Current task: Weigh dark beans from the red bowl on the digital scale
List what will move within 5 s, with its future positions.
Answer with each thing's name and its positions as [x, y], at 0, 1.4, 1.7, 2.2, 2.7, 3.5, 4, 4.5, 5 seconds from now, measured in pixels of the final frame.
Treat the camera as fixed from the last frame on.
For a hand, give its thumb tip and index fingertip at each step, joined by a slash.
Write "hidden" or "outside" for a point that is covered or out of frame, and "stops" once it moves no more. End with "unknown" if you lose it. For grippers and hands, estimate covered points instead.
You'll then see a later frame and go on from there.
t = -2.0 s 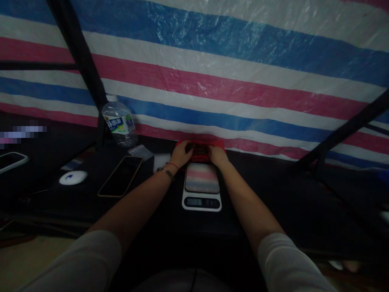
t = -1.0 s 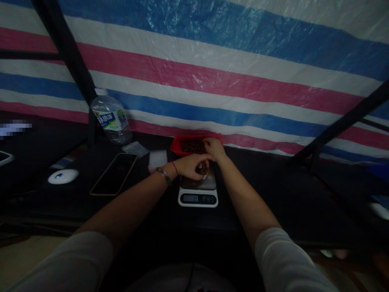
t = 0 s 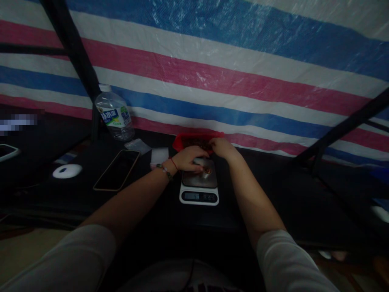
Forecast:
small clear cup: [205, 170] hidden hidden [197, 148] [204, 161] [203, 173] stops
left hand: [204, 171]/[209, 160] [193, 143]/[197, 141] [192, 143]/[197, 145] [201, 154]/[204, 141] [203, 166]/[208, 156] [194, 147]/[194, 155] [199, 153]/[200, 157] [200, 153]/[204, 157] [198, 150]/[202, 153]
right hand: [213, 145]/[208, 145] [213, 147]/[207, 146] [213, 147]/[207, 146] [213, 150]/[207, 150] [213, 146]/[207, 145] [217, 158]/[210, 154] [215, 205]/[211, 198] [213, 207]/[210, 198] [220, 206]/[215, 193]

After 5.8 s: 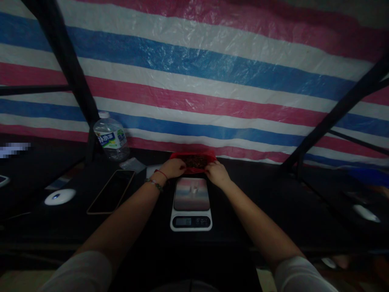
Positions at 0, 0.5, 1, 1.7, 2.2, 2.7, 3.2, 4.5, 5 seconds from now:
small clear cup: [195, 189] [195, 183] [185, 161] stops
left hand: [187, 170]/[186, 171] [195, 187]/[196, 176] [188, 164]/[189, 153] [191, 167]/[190, 161] [191, 166]/[190, 160] [188, 162]/[186, 156] [190, 167]/[190, 159] [188, 162]/[187, 158] [188, 163]/[189, 155]
right hand: [206, 172]/[206, 173] [198, 165]/[193, 162] [191, 167]/[188, 165] [190, 162]/[186, 158] [193, 157]/[185, 156] [194, 170]/[190, 164] [195, 159]/[192, 157] [194, 169]/[191, 166] [196, 161]/[193, 160]

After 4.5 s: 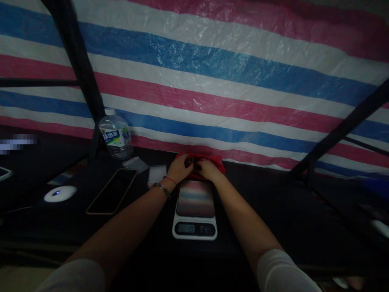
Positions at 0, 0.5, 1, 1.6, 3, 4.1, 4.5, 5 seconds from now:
left hand: [192, 164]/[191, 160] [193, 165]/[193, 157] [193, 166]/[191, 164] [186, 157]/[190, 152] [189, 162]/[192, 151] [193, 164]/[192, 154] [194, 166]/[194, 162] [195, 167]/[196, 162]
right hand: [198, 171]/[195, 168] [201, 163]/[197, 162] [200, 168]/[195, 165] [195, 161]/[195, 156] [193, 166]/[191, 158] [198, 170]/[194, 167] [199, 164]/[195, 161] [192, 163]/[188, 159]

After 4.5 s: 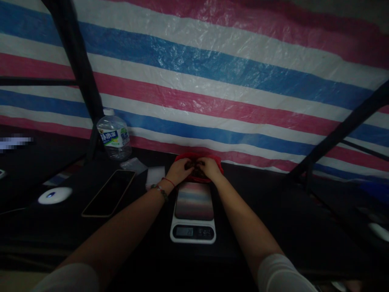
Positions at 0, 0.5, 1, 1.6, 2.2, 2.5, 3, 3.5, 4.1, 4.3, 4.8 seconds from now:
small clear cup: [190, 165] [189, 166] [190, 166] [191, 167] [191, 167] [191, 167] [189, 165] [190, 167] [190, 165] [192, 165] [200, 187]
left hand: [193, 168]/[193, 164] [194, 169]/[195, 164] [195, 169]/[195, 164] [194, 169]/[195, 161] [193, 170]/[196, 160] [194, 170]/[196, 162] [194, 169]/[194, 161] [196, 170]/[197, 164] [194, 169]/[193, 158] [195, 171]/[196, 157] [204, 198]/[215, 180]
right hand: [199, 165]/[194, 163] [191, 164]/[187, 161] [196, 164]/[188, 161] [196, 163]/[191, 159] [195, 162]/[192, 162] [196, 161]/[192, 163] [191, 166]/[189, 162] [192, 166]/[191, 165] [194, 161]/[193, 162] [200, 158]/[198, 160] [200, 168]/[196, 167]

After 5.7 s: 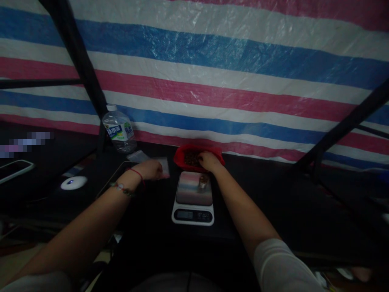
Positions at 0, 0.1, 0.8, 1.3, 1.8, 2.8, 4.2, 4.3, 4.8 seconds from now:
small clear zip bag: hidden hidden [166, 170] [165, 170] [169, 154] [187, 154] [187, 149] [187, 149] [189, 153]
left hand: [167, 176]/[159, 177] [169, 177]/[158, 180] [164, 176]/[165, 172] [163, 175]/[164, 175] [170, 160]/[167, 159] [190, 155]/[191, 157] [189, 155]/[191, 157] [188, 155]/[190, 157] [191, 158]/[191, 161]
right hand: [200, 160]/[197, 159] [200, 160]/[197, 159] [200, 159]/[199, 159] [199, 158]/[197, 158] [199, 151]/[196, 151] [189, 158]/[184, 154] [190, 158]/[190, 161] stops

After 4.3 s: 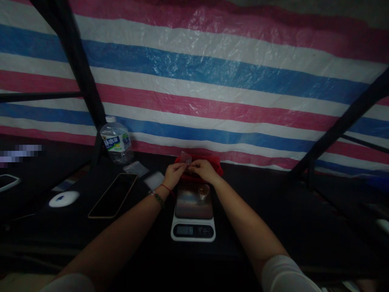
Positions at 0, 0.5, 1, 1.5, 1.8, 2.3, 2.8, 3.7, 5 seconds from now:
small clear cup: [204, 192] [204, 192] [204, 192] [204, 192] [204, 192] [204, 192] [206, 181] [197, 164] [197, 190]
small clear zip bag: [186, 159] [188, 164] [187, 164] [187, 163] [187, 169] [186, 169] [189, 173] [188, 168] [176, 165]
left hand: [187, 165]/[189, 167] [190, 168]/[189, 171] [188, 166]/[187, 170] [189, 169]/[190, 168] [190, 177]/[192, 158] [191, 177]/[190, 163] [195, 181]/[193, 167] [195, 175]/[193, 163] [178, 165]/[176, 157]
right hand: [189, 169]/[189, 171] [191, 169]/[192, 172] [194, 165]/[190, 166] [191, 167]/[187, 164] [189, 173]/[185, 166] [209, 197]/[205, 178] [204, 187]/[203, 177] [194, 170]/[190, 156] [185, 175]/[181, 167]

